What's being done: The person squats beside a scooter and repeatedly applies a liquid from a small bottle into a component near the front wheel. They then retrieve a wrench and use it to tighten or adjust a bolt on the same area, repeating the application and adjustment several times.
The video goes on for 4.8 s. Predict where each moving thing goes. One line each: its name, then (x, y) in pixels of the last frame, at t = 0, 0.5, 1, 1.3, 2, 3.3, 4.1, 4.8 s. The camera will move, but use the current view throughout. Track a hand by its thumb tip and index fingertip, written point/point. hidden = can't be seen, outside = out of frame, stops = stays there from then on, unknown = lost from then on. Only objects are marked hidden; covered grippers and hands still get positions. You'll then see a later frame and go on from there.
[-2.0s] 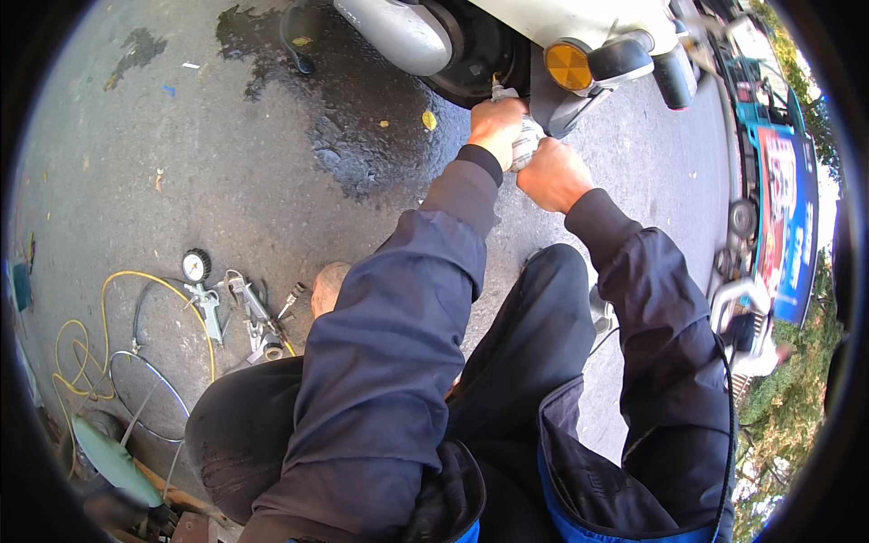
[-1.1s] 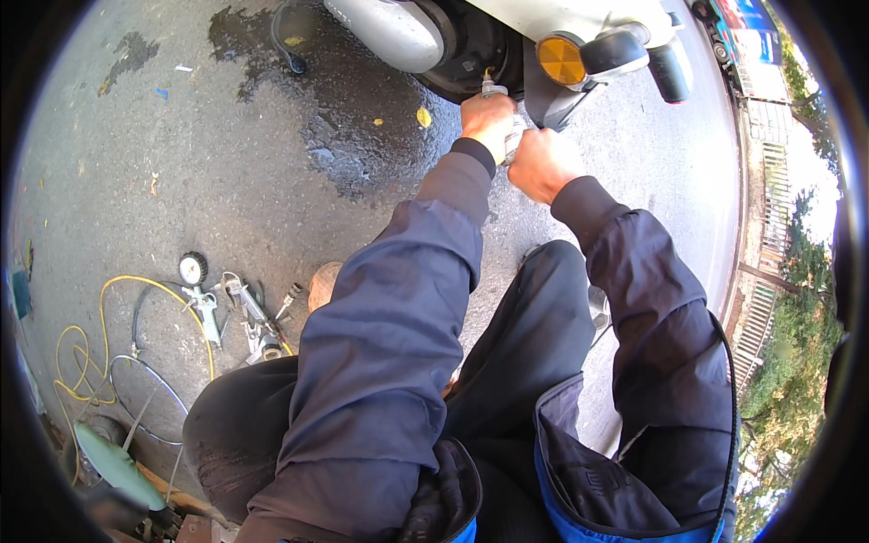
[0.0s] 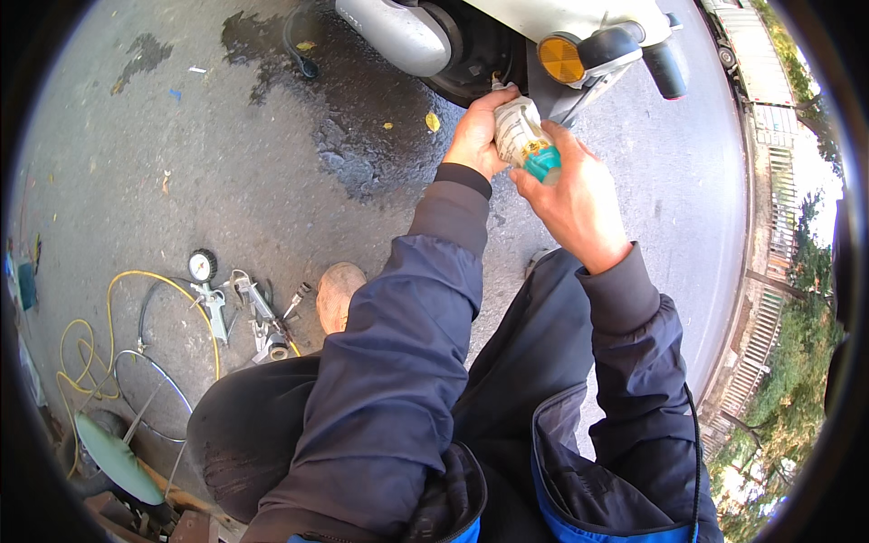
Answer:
left hand: (512, 86)/(518, 93) (510, 88)/(523, 97) (512, 82)/(518, 94) (515, 86)/(520, 96) (513, 88)/(518, 95) (512, 98)/(518, 101) (511, 95)/(516, 101) (504, 96)/(505, 105)
right hand: (522, 172)/(549, 127) (495, 163)/(534, 121) (517, 114)/(530, 134) (525, 108)/(533, 132) (525, 110)/(532, 132) (502, 147)/(540, 146) (512, 132)/(517, 130) (507, 128)/(507, 132)

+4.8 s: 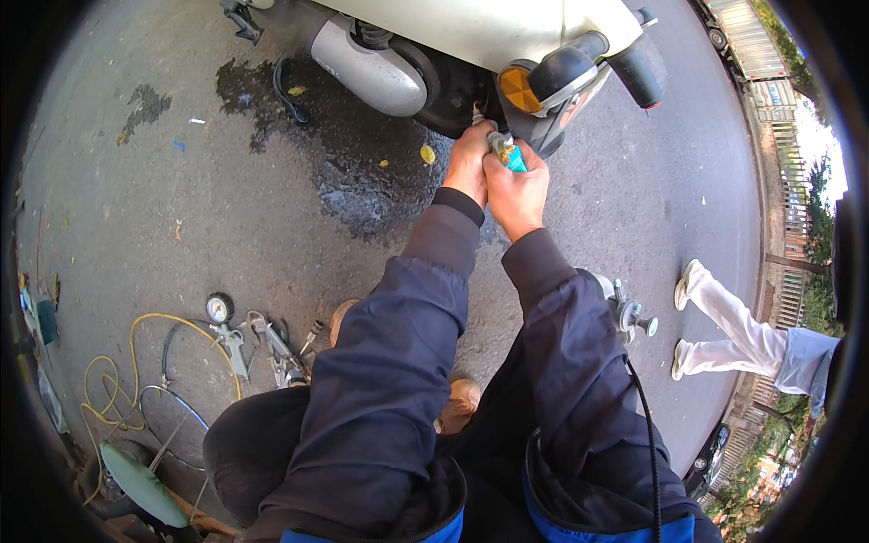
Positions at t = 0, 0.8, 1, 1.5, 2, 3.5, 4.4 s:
left hand: (491, 123)/(492, 132) (488, 125)/(492, 133) (495, 127)/(499, 132) (500, 113)/(514, 115) (503, 122)/(508, 123) (452, 96)/(481, 119) (460, 110)/(477, 118)
right hand: (494, 156)/(495, 161) (485, 154)/(491, 155) (493, 178)/(512, 171) (480, 151)/(496, 164) (490, 147)/(494, 155) (497, 144)/(499, 153) (506, 145)/(498, 162)

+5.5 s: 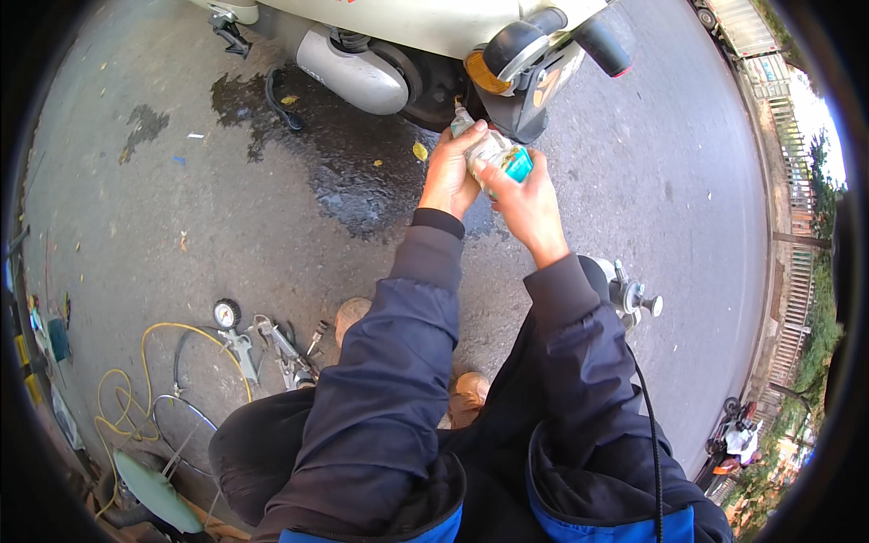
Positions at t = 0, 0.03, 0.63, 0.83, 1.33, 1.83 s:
white squeeze bottle with teal label: (490, 151) (491, 152) (479, 144) (482, 137) (477, 138) (476, 157)
left hand: (478, 122)/(478, 120) (479, 122)/(479, 120) (459, 111)/(473, 124) (442, 101)/(473, 122) (445, 108)/(463, 121) (434, 106)/(461, 121)
right hand: (486, 163)/(515, 154) (484, 169)/(520, 149) (471, 146)/(491, 164) (479, 138)/(488, 160) (473, 137)/(477, 149) (480, 156)/(490, 158)

